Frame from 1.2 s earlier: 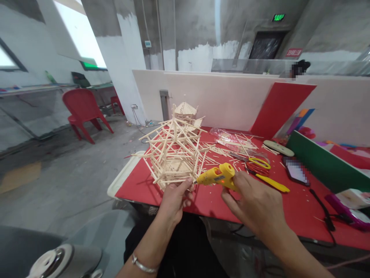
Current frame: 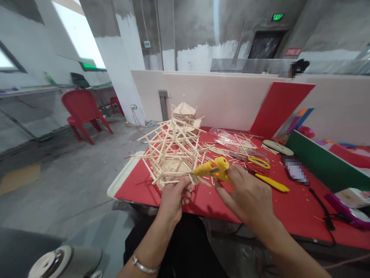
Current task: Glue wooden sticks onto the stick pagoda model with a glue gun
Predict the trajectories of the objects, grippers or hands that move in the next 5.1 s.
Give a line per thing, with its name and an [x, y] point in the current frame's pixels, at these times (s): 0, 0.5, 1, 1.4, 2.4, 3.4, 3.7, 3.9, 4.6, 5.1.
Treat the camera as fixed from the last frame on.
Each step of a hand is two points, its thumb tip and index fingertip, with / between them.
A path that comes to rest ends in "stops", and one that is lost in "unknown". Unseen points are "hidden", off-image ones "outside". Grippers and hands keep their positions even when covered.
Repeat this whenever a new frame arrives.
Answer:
yellow hot glue gun: [216, 168] [214, 167] [214, 168] [213, 167] [236, 173] [232, 196] stops
right hand: [220, 180]/[226, 172] [220, 179]/[225, 171] [221, 178]/[223, 169] [223, 178]/[223, 169] [233, 187]/[241, 184] [238, 204]/[235, 198] [230, 208]/[226, 201] [228, 209]/[223, 203] [200, 190]/[198, 188] [201, 194]/[200, 196]

